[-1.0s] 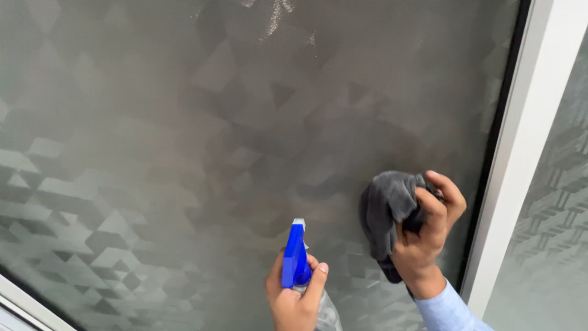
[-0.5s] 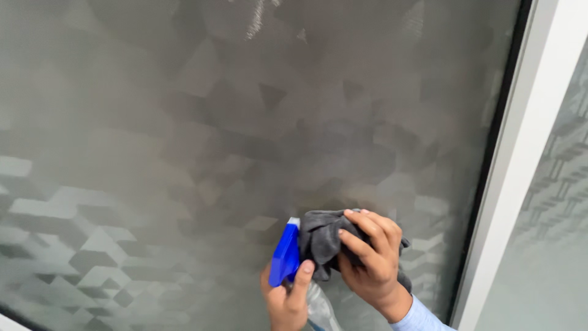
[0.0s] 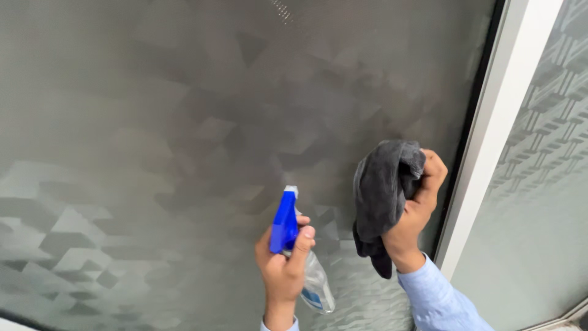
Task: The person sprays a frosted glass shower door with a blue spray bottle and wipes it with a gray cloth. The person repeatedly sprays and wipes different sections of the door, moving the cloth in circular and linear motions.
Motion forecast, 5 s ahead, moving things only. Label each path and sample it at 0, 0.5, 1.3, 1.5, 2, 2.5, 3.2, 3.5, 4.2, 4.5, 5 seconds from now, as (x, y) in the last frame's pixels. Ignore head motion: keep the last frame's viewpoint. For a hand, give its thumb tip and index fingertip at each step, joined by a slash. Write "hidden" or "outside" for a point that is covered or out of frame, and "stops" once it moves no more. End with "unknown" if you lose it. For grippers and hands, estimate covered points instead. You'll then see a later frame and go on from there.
spray bottle with blue trigger head: (296, 248) (329, 229) (265, 251) (260, 250) (243, 266) (264, 279) (281, 248) (309, 238) (353, 259) (398, 267) (445, 261)
gray cloth: (384, 198) (364, 198) (380, 176) (318, 197) (347, 189) (268, 221) (316, 218) (341, 203) (342, 208) (354, 211) (332, 217)
left hand: (311, 229)/(306, 221) (345, 217)/(330, 203) (279, 230)/(272, 229) (271, 232)/(266, 230) (260, 255)/(251, 255) (284, 270)/(277, 261) (312, 244)/(293, 221) (332, 245)/(318, 221) (330, 219)/(326, 211) (368, 246)/(334, 212) (353, 218)/(304, 217)
right hand: (377, 175)/(406, 159) (365, 220)/(381, 174) (378, 175)/(391, 130) (316, 208)/(309, 171) (339, 176)/(352, 156) (255, 250)/(251, 216) (324, 255)/(348, 236) (338, 260)/(352, 233) (364, 280)/(371, 230) (398, 283)/(396, 229) (419, 267)/(414, 219)

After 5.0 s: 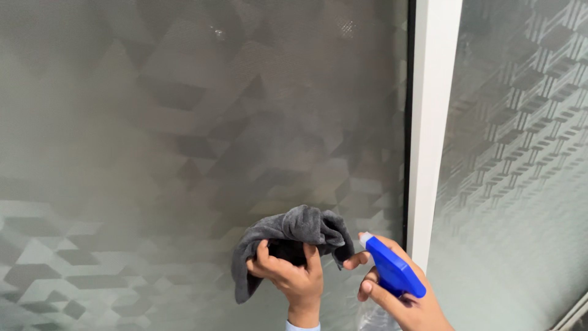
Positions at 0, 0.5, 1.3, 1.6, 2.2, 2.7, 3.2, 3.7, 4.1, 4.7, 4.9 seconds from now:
spray bottle with blue trigger head: (390, 278) (406, 264) (395, 259) (389, 263) (341, 265) (326, 276) (339, 269) (329, 281) (336, 291) (341, 284) (341, 286)
gray cloth: (289, 239) (310, 212) (271, 238) (306, 216) (238, 262) (237, 257) (273, 229) (199, 254) (252, 228) (284, 224) (256, 232)
left hand: (310, 239)/(263, 241) (353, 218)/(330, 189) (302, 224)/(253, 222) (344, 219)/(315, 200) (269, 266)/(206, 267) (264, 249)/(217, 252) (298, 233)/(292, 216) (234, 242)/(190, 238) (289, 217)/(270, 203) (312, 213)/(294, 198) (286, 227)/(267, 213)
right hand: (366, 285)/(363, 239) (375, 263)/(375, 243) (362, 261)/(366, 247) (360, 268)/(361, 245) (318, 262)/(314, 247) (302, 279)/(300, 260) (316, 272)/(318, 258) (300, 292)/(305, 282) (317, 290)/(317, 288) (314, 288)/(317, 282) (313, 292)/(318, 282)

